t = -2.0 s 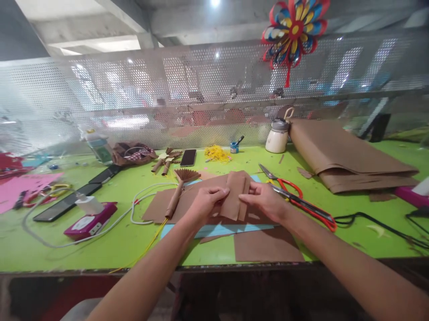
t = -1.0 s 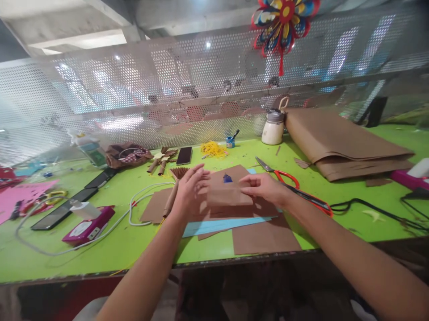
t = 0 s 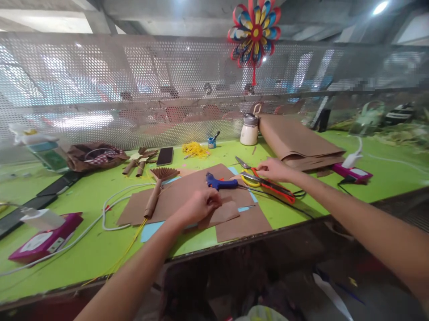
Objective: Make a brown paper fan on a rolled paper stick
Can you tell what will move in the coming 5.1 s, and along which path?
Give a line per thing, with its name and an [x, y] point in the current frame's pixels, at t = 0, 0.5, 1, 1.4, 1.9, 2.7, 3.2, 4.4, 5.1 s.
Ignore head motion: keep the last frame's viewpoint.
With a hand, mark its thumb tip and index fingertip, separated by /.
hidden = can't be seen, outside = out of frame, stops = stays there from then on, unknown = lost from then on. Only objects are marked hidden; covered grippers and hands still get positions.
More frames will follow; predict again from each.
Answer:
small brown paper piece: [222, 212] [221, 212] [228, 223] [235, 224] [237, 223] [239, 227] [237, 226] stops
red and black utility knife: [276, 188] [269, 175] [264, 207] [275, 223] [273, 223] [272, 223] [272, 224] [273, 224] [268, 227]
left hand: [218, 205]/[219, 207] [221, 203]/[224, 207] [229, 213]/[232, 213] [233, 213]/[237, 217] [236, 216]/[241, 213] [238, 224]/[247, 219] [234, 223]/[243, 220] stops
right hand: [256, 174]/[257, 176] [272, 182]/[267, 178] [278, 209]/[266, 204] [287, 228]/[270, 221] [282, 228]/[269, 220] [283, 228]/[269, 221] [282, 227]/[270, 222] [281, 230]/[269, 225] [274, 232]/[264, 229]

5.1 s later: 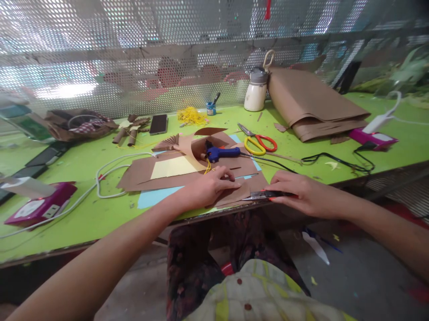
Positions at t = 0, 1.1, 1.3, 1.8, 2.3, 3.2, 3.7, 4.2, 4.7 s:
red and black utility knife: [269, 194] [257, 199] [258, 201] [246, 202] [247, 203] [245, 209] [278, 133] [271, 139] [271, 139]
left hand: [230, 190]/[243, 187] [229, 191]/[242, 188] [229, 191]/[243, 187] [228, 192]/[243, 186] [225, 190]/[242, 187] [230, 190]/[241, 187] [231, 190]/[235, 184] [231, 194]/[229, 182] [219, 173]/[221, 171]
right hand: [275, 199]/[263, 196] [264, 202]/[256, 201] [266, 205]/[257, 203] [254, 205]/[249, 205] [255, 206]/[248, 206] [251, 216]/[241, 213] [278, 142]/[276, 140] [253, 151]/[251, 149] [239, 196]/[244, 192]

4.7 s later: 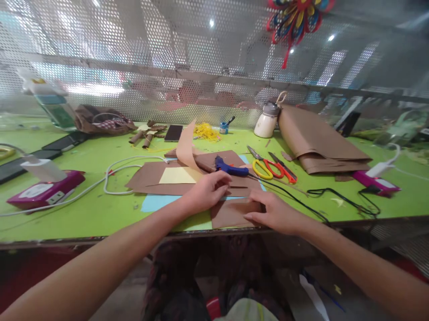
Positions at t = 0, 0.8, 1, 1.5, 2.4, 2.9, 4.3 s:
small brown paper piece: [235, 212] [244, 213] [244, 212] [243, 213] [243, 213] [244, 213] [263, 177]
brown paper offcut: hidden [284, 198] [291, 199] [309, 216] [289, 216] [273, 196] hidden
left hand: [231, 189]/[232, 188] [239, 218]/[232, 204] [238, 216]/[231, 205] [237, 213]/[238, 207] [238, 212]/[239, 204] [241, 223]/[239, 204] [182, 191]/[178, 194]
right hand: [247, 216]/[252, 213] [292, 195]/[291, 187] [303, 198]/[300, 190] [308, 206]/[296, 198] [291, 206]/[282, 199] [268, 192]/[266, 188] [269, 171]/[261, 176]

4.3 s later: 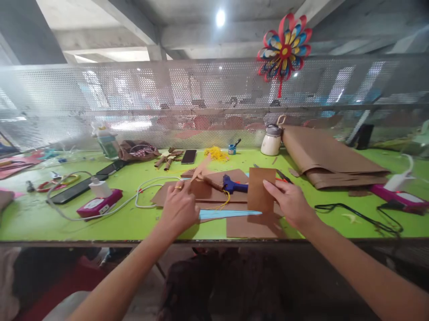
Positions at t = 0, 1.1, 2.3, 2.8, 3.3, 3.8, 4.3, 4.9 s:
small brown paper piece: [261, 190] [240, 216] [244, 220] [245, 222] [244, 220] stops
long brown paper sheet: [198, 172] [197, 189] stops
left hand: [194, 204]/[192, 206] [233, 227]/[232, 231] [229, 227]/[228, 234] [237, 227]/[233, 234] [234, 226]/[232, 233] [230, 224]/[227, 232] [229, 224]/[229, 229] [223, 233]/[240, 230]
right hand: [264, 185]/[260, 189] [253, 226]/[252, 231] [265, 223]/[268, 230] [258, 227]/[260, 236] [255, 226]/[258, 234] [256, 227]/[262, 232] [259, 227]/[262, 230] [260, 224]/[248, 224]

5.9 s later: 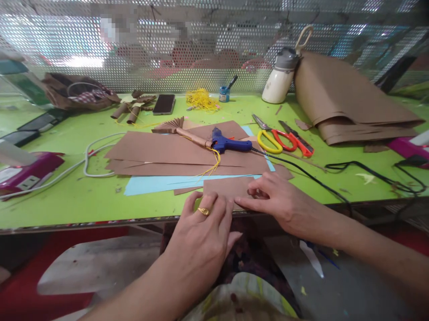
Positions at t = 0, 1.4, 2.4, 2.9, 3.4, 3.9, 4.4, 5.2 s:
left hand: [237, 230]/[234, 203] [217, 228]/[221, 203] [211, 200]/[206, 208] [210, 199]/[204, 208] [205, 199]/[205, 198] [225, 234]/[219, 208] [226, 231]/[219, 206] [218, 230]/[215, 215]
right hand: [259, 205]/[237, 204] [270, 211]/[250, 206] [250, 216]/[226, 204] [249, 219]/[226, 202] [246, 219]/[221, 205] [248, 219]/[222, 204] [259, 215]/[232, 201] [275, 210]/[247, 202]

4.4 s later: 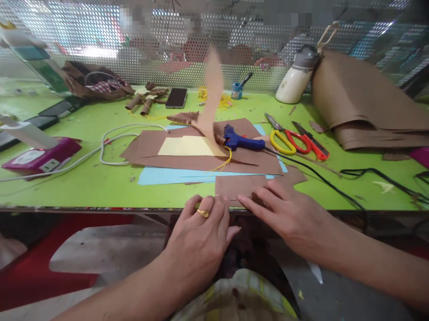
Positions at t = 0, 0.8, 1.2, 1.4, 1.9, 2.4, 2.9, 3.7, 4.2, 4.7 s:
small brown paper piece: [240, 189] [241, 192] [243, 198] [242, 201] [238, 198] [229, 195] [230, 196] [223, 199] stops
long brown paper sheet: [212, 107] [212, 107] [212, 107] [212, 107] [209, 130] [169, 139] [137, 144] [160, 140] [166, 138] [166, 138]
left hand: [236, 226]/[230, 202] [228, 225]/[226, 210] [228, 224]/[225, 208] [230, 225]/[225, 208] [229, 229]/[224, 212] [224, 225]/[223, 217] [226, 227]/[225, 210] [131, 149]/[127, 133] [140, 124]/[148, 116] [140, 118]/[147, 122]
right hand: [270, 213]/[243, 198] [286, 210]/[258, 199] [273, 221]/[265, 204] [274, 201]/[266, 198] [223, 113]/[226, 114] [182, 162]/[179, 164] [152, 151]/[130, 141] [139, 174]/[150, 158] [145, 164]/[156, 160] [142, 166]/[155, 159]

